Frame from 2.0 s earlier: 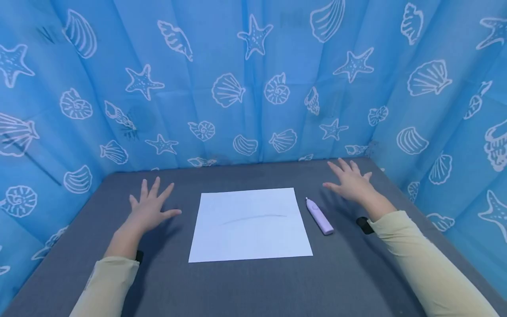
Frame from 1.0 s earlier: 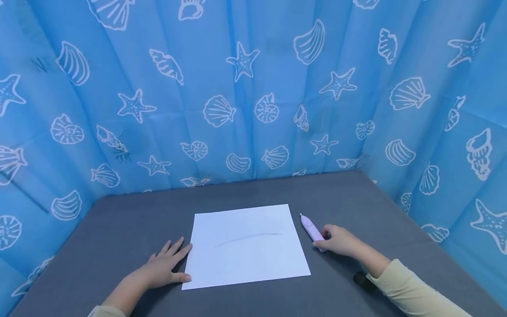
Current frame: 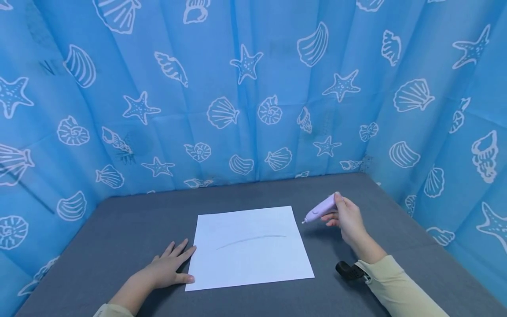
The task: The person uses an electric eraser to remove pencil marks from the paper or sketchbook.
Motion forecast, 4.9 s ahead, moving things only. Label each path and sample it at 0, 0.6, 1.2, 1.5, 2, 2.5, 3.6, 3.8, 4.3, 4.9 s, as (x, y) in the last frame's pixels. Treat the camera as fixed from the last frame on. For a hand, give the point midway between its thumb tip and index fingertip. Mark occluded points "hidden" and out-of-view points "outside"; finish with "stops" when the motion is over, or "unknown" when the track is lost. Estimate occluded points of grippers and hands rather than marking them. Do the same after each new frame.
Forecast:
lilac electric eraser: (322, 209) (317, 205) (313, 204) (304, 207) (301, 208) (303, 215) (300, 217) stops
right hand: (338, 196) (327, 197) (312, 198) (301, 202) (292, 210) (295, 223) stops

